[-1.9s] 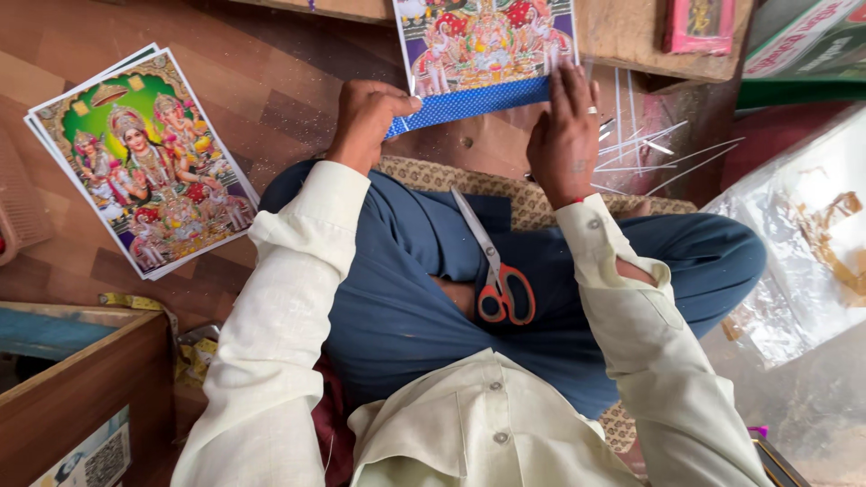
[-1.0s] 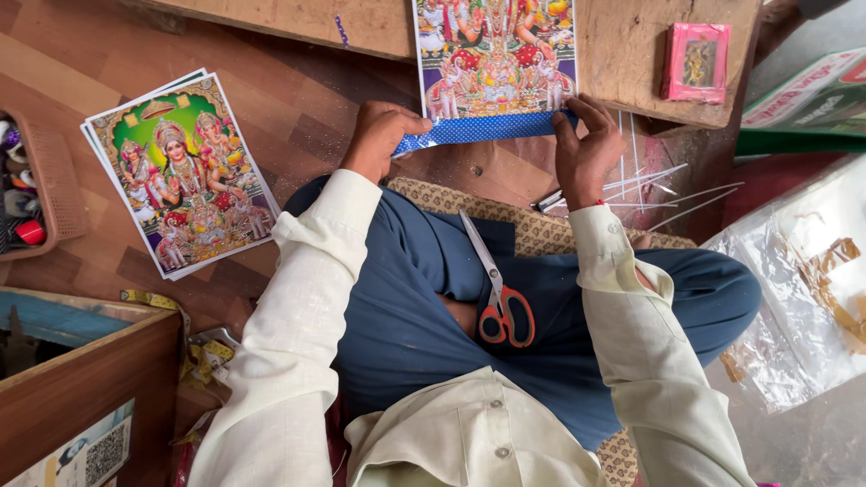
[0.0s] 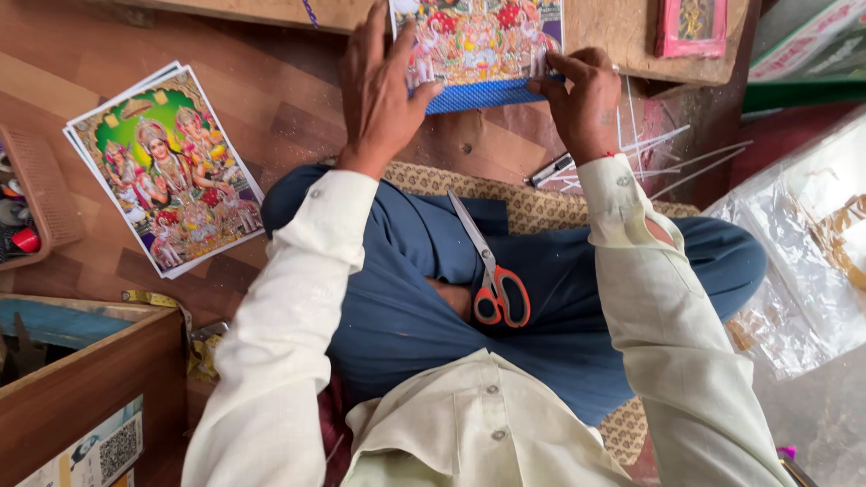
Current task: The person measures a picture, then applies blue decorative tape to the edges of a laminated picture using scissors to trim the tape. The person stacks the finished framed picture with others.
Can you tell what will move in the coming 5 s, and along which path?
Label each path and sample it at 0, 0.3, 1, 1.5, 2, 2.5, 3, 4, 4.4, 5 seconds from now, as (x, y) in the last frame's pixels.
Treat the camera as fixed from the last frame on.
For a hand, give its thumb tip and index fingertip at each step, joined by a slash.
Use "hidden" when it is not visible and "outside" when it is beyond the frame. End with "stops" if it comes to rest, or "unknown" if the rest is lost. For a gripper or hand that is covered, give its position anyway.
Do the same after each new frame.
laminated deity picture: (476, 38) (478, 30) (479, 30) (482, 60) stops
blue polka-dot tape roll: hidden hidden hidden (455, 102) (459, 105) (452, 107) (428, 126) (428, 125) (424, 125) outside
orange-handled scissors: (490, 266) (490, 266) (490, 266) (491, 261) (485, 271) (544, 104) (544, 107) (476, 171) (476, 176) (490, 198)
left hand: (433, 88)/(400, 30) (456, 97)/(415, 33) (457, 98)/(422, 35) (448, 116)/(433, 67) (451, 114)/(453, 97) (453, 105)/(449, 97) (436, 105)/(437, 99) (437, 104)/(435, 104) (435, 104)/(434, 102) outside
right hand: (532, 84)/(550, 55) (521, 93)/(547, 60) (563, 82)/(559, 43) (486, 307)/(499, 284) (483, 288)/(479, 277) (535, 115)/(536, 136) (529, 116)/(529, 125) (476, 196)/(467, 184) (468, 201)/(467, 182) (507, 234)/(494, 195)

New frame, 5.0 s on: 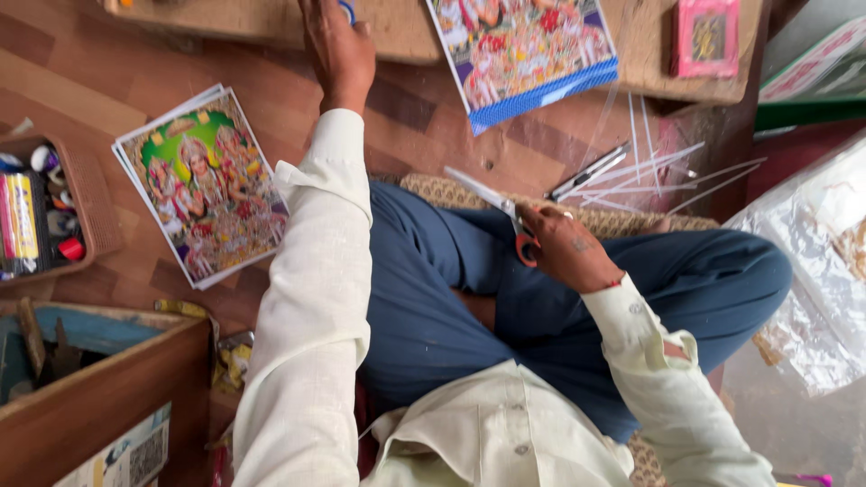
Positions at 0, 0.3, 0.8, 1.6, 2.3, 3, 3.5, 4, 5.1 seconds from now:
laminated deity picture: (522, 43) (522, 43) (514, 4) (519, 3) (657, 222) (817, 205) (601, 198) (565, 201) (536, 211)
left hand: (370, 18)/outside (360, 3)/outside (445, 39)/(434, 3) (455, 45)/(435, 11) (626, 94)/(600, 40) outside (471, 105)/(465, 104) (438, 89)/(445, 121) (518, 135)/(530, 124)
right hand: (530, 246)/(518, 208) (525, 124)/(517, 112) (505, 80)/(509, 71) (506, 89)/(512, 76) (570, 254)/(573, 234) (753, 247)/(703, 189) (689, 134)/(668, 134) (713, 133)/(691, 161) (557, 153)/(554, 124)

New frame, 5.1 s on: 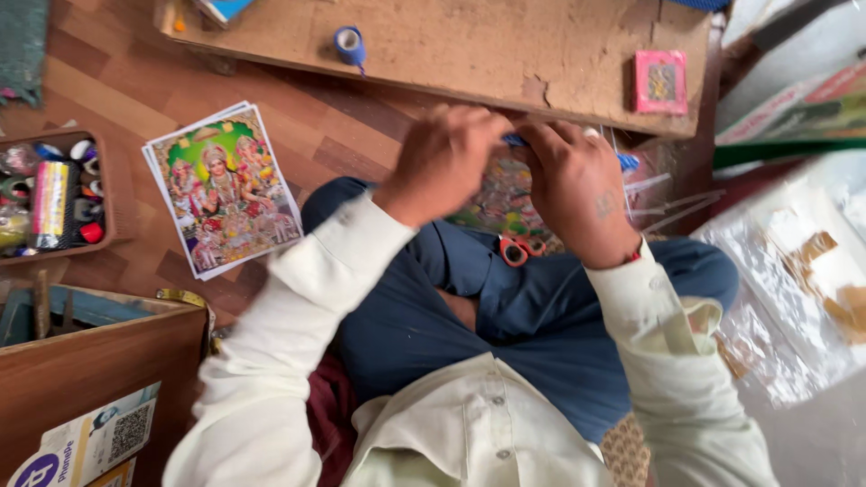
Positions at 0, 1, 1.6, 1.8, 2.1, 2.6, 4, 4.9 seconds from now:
laminated deity picture: (503, 189) (519, 78) (495, 72) (493, 68) (488, 62) (494, 78) stops
blue polka-dot tape roll: (349, 45) (349, 45) (349, 45) (349, 45) (349, 45) (353, 47) (535, 164) (470, 164)
left hand: (494, 137)/(504, 129) outside (450, 135)/(456, 141) (449, 138)/(456, 142) (441, 124)/(445, 131) (370, 56)/(354, 38) (501, 132)/(500, 127) (487, 176)/(467, 171)
right hand: (526, 153)/(523, 128) (565, 178)/(558, 176) (554, 120)/(539, 134) (549, 118)/(540, 128) (546, 106)/(536, 114) (525, 145)/(523, 138) (550, 163)/(552, 164) (549, 140)/(548, 145)

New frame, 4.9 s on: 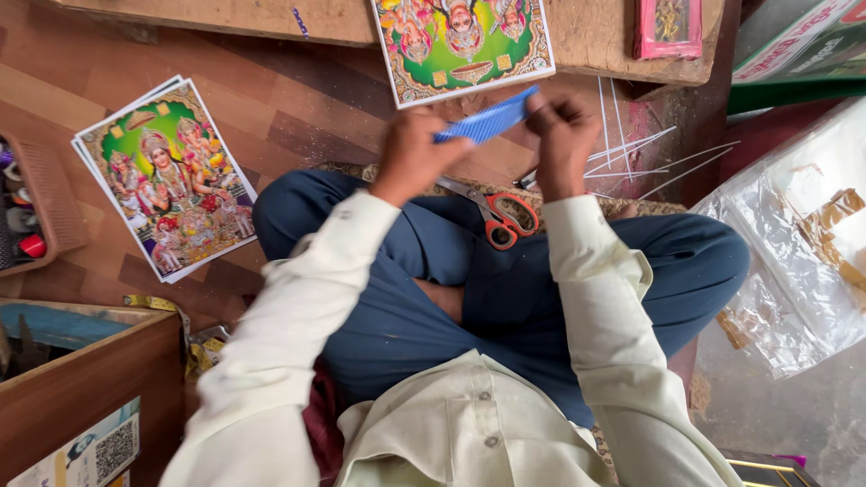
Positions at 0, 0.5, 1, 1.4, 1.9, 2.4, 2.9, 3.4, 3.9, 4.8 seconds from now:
laminated deity picture: (463, 41) (463, 41) (468, 49) (465, 53) (463, 51) (465, 56) (468, 57) (465, 47) (468, 42) (476, 38)
blue polka-dot tape roll: (444, 135) (388, 138) (386, 140) (389, 140) (392, 133) (392, 132) (391, 134) (390, 136) (394, 133) (403, 128)
left hand: (465, 146)/(442, 141) (404, 121)/(381, 125) (400, 121)/(395, 121) (404, 121)/(398, 120) (406, 113)/(398, 112) (404, 112)/(401, 115) (407, 111)/(402, 115) (410, 109)/(407, 111) (412, 106)/(414, 109) (417, 101)/(420, 103)
right hand: (536, 96)/(535, 102) (558, 79)/(556, 88) (559, 80)/(558, 90) (559, 77)/(559, 90) (563, 72)/(561, 84) (562, 75)/(560, 88) (555, 72)/(561, 77) (495, 70)/(518, 63) (573, 47)/(565, 49) (482, 225)/(472, 227)

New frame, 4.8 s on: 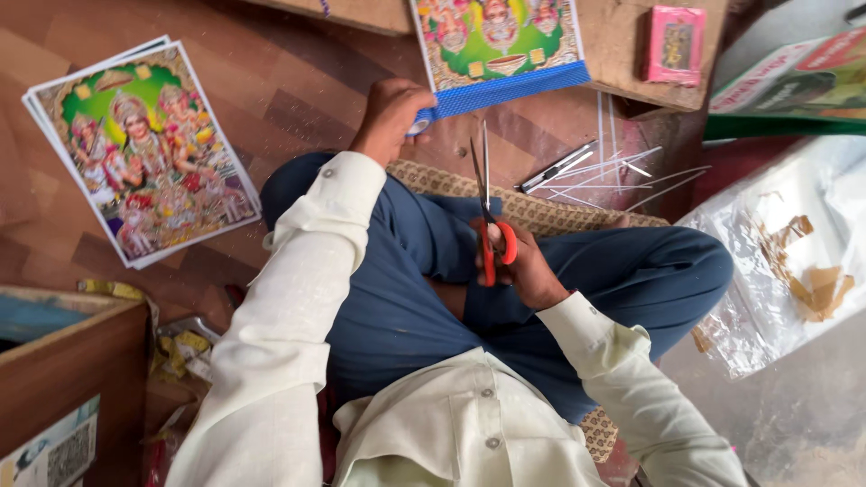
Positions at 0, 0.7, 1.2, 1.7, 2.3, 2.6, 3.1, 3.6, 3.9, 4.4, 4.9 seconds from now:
laminated deity picture: (498, 43) (498, 43) (498, 43) outside (583, 52) (501, 113) (503, 121) (506, 90) (501, 90) (517, 93) (500, 90)
blue polka-dot tape roll: (418, 123) (419, 119) (367, 30) outside stops
orange-handled scissors: (487, 216) (453, 180) (474, 206) (488, 225) stops
left hand: (430, 97)/(432, 99) (429, 95)/(427, 99) (380, 30)/(360, 1) outside (518, 11)/outside (446, 75)/(438, 48) (432, 59)/(433, 67) (431, 36)/(434, 38) (431, 41)/(432, 53) (427, 42)/(431, 50) (423, 29)/(431, 39)
right hand: (491, 227)/(476, 228) (448, 204)/(445, 183) (483, 240)/(480, 202) (445, 70)/(450, 64) (655, 140)/(667, 120) (610, 110)/(618, 93) (614, 101)/(607, 107) (619, 71)/(610, 86) (614, 76)/(607, 86) (481, 111)/(474, 79) (606, 89)/(597, 70)

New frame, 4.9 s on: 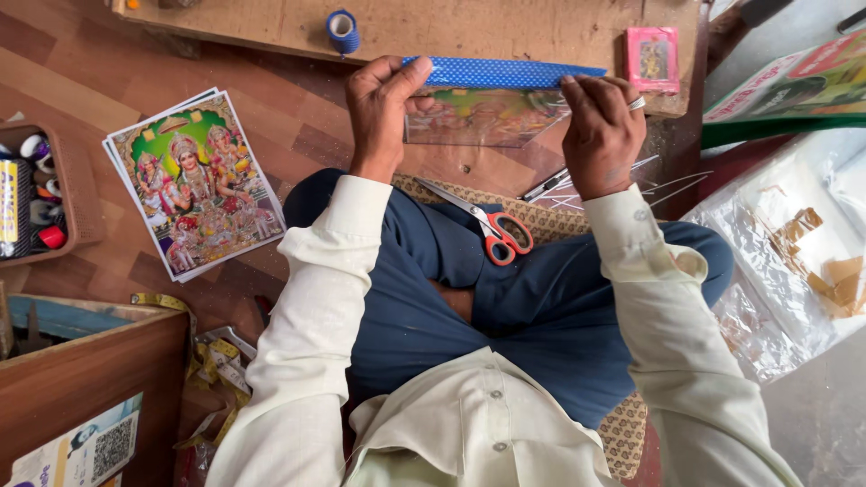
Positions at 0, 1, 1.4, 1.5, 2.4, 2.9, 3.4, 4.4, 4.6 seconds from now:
laminated deity picture: (490, 106) (495, 86) (490, 99) stops
black and silver utility knife: (548, 185) (589, 158) (557, 133) (551, 136) (542, 118) (519, 144) (516, 125) (523, 165) (523, 165)
left hand: (419, 59)/(426, 67) (420, 27)/(428, 40) (421, 51)/(426, 62) (421, 54)/(427, 66) (423, 55)/(429, 68) (425, 58)/(431, 71) (424, 67)/(431, 76) (428, 57)/(433, 64) (429, 55)/(431, 70)
right hand: (582, 96)/(570, 79) (570, 155)/(579, 149) (563, 151)/(569, 130) (556, 153)/(562, 129) (543, 134)/(550, 112) (523, 161)/(526, 144) (521, 136)/(529, 119) (477, 71)/(497, 61) (484, 71)/(497, 70)

